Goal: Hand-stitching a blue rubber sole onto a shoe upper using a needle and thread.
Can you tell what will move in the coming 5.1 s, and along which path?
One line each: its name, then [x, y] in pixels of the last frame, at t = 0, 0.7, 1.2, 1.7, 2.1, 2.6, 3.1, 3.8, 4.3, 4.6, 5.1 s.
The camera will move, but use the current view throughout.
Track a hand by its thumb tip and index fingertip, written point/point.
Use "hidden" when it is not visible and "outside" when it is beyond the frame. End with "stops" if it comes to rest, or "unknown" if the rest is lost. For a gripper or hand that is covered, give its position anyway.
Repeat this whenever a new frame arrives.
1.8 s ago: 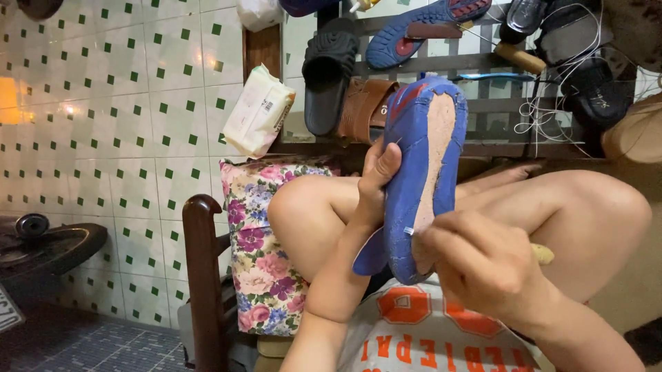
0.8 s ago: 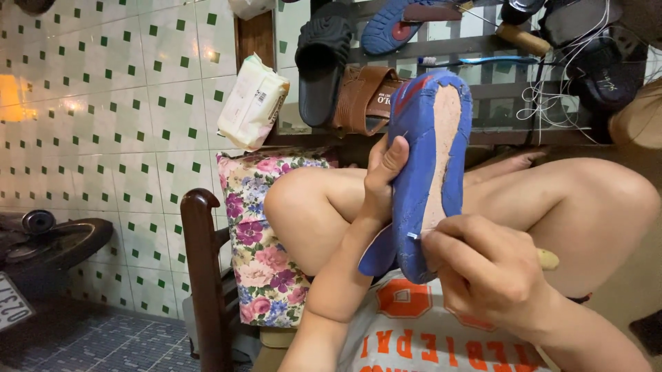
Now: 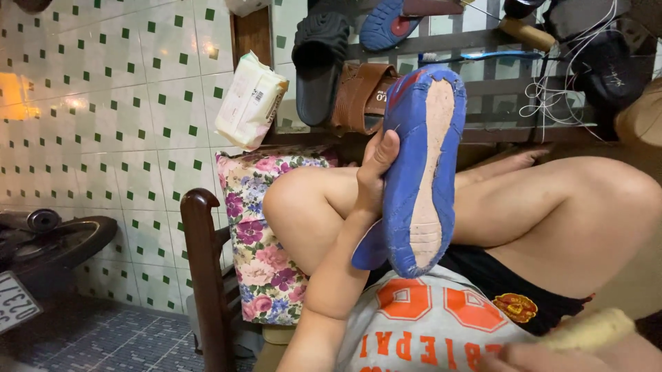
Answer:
blue shoe upper with red stripes: [424, 170] [403, 183] [412, 178] [424, 159] [419, 168] [422, 176] [423, 184] [428, 199] [432, 201] [433, 197] [438, 196]
wooden-handled metal tool: [584, 333] hidden hidden hidden hidden hidden hidden [543, 298] [415, 274] [535, 291] [542, 290]
left hand: [395, 132]/[423, 117] [364, 155]/[403, 129] [376, 190]/[390, 120] [427, 309]/[374, 152] [380, 209]/[420, 166] [388, 213]/[466, 185] [402, 247]/[460, 195] [393, 228]/[456, 221] [397, 232]/[454, 218] [396, 226]/[461, 224] [396, 223]/[462, 218]
right hand: [511, 310]/[510, 302] [479, 246]/[475, 223] [466, 266]/[460, 263] [459, 266]/[456, 260] [455, 273]/[449, 269] [454, 282]/[449, 280] [466, 290]/[457, 287] [428, 282]/[430, 282] [426, 280]/[428, 278] [429, 280]/[428, 277] [432, 276]/[433, 271]

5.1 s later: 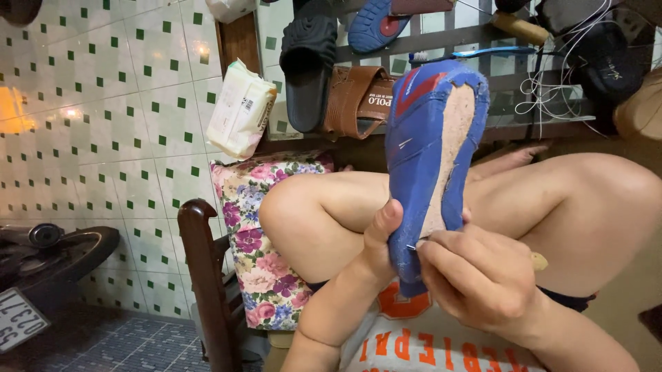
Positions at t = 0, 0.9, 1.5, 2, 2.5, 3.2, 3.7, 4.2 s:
wooden-handled metal tool: [538, 260] [539, 274] [546, 273] [551, 272] [541, 271] [543, 276] stops

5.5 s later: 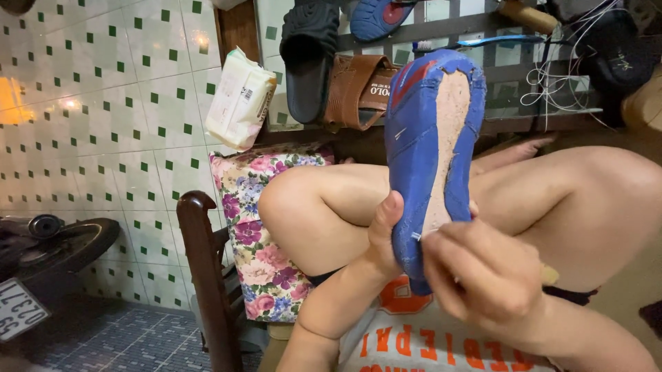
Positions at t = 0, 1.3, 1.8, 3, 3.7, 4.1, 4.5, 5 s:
blue shoe upper with red stripes: [431, 165] [434, 163] [416, 159] [405, 155] [436, 168] [437, 170] [438, 171] [445, 174]
wooden-handled metal tool: [548, 274] [561, 274] [553, 282] [537, 277] [560, 240] [557, 242] [563, 240] [564, 240]
left hand: [390, 197]/[468, 195] [396, 183]/[467, 199] [391, 195]/[460, 193] [383, 196]/[453, 183] [419, 178]/[454, 191] [423, 173]/[452, 186] [424, 175]/[455, 186] [431, 174]/[457, 182]
right hand: [431, 243]/[433, 240] [442, 257]/[441, 254] [436, 261]/[436, 257] [428, 264]/[429, 257] [448, 265]/[433, 247] [448, 262]/[433, 247] [450, 256]/[441, 241] [452, 270]/[438, 247]

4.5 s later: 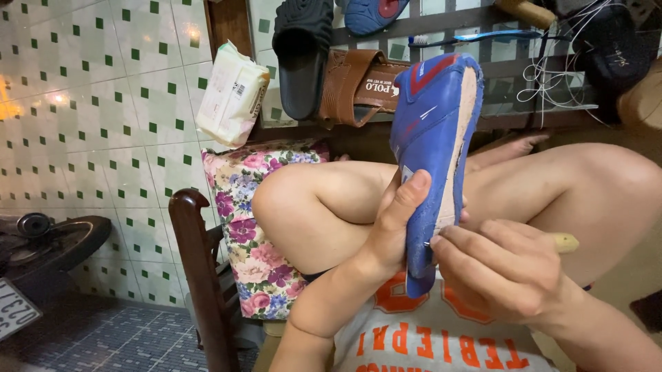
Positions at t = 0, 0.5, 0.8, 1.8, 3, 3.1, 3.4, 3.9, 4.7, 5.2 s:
blue shoe upper with red stripes: [435, 170] [443, 173] [443, 173] [442, 173] [445, 173] [444, 174] [445, 174] [456, 175] stops
wooden-handled metal tool: [563, 243] [564, 242] [565, 245] [573, 250] [566, 256] [565, 256] [520, 280] [482, 301] [437, 246] [427, 251]
left hand: [421, 175]/[453, 185] [429, 174]/[455, 181] [429, 173]/[455, 179] [437, 177]/[453, 177] [441, 178]/[449, 178] [439, 177]/[447, 174] [440, 182]/[450, 174] [443, 173]/[466, 189] [450, 175]/[462, 178] [445, 177]/[459, 183]
right hand: [448, 258]/[439, 242] [450, 272]/[436, 248] [449, 272]/[436, 250] [446, 256]/[446, 250] [436, 256]/[447, 256] [439, 252]/[450, 253] [476, 234]/[474, 235] [489, 270]/[484, 271] [457, 241]/[466, 247] [454, 245]/[460, 247]

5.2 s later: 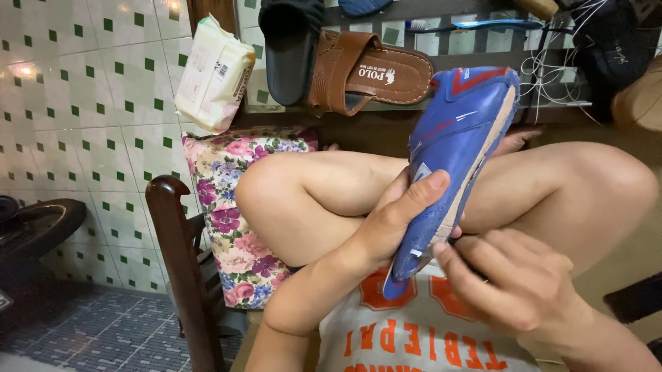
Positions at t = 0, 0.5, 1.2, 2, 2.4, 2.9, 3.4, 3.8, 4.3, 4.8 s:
left hand: [441, 176]/[453, 181] [438, 174]/[452, 182] [438, 176]/[453, 189] [441, 176]/[454, 184] [441, 175]/[458, 194] [443, 173]/[459, 195] [443, 174]/[458, 185] [444, 178]/[460, 193] stops

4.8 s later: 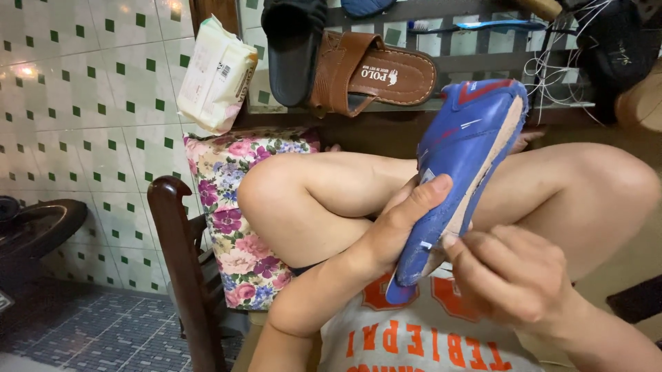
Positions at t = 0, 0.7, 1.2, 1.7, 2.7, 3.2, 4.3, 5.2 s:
blue shoe upper with red stripes: [458, 178] [463, 179] [460, 180] [457, 175] [476, 174] [470, 179] [471, 176] [467, 175]
wooden-handled metal tool: [428, 246] [453, 243] [557, 268] [547, 264] [439, 255] [551, 250] stops
left hand: [444, 179]/[462, 199] [445, 177]/[468, 215] [444, 181]/[461, 192] [448, 175]/[464, 200] [461, 181]/[473, 185] [456, 176]/[465, 199] [455, 171]/[469, 204] [448, 171]/[465, 202]
right hand: [451, 249]/[455, 249] [485, 248]/[467, 243] [445, 263]/[443, 251] [441, 256]/[439, 251] [451, 263]/[453, 252] [444, 254]/[442, 248] [451, 253]/[444, 242] [452, 251]/[441, 238]

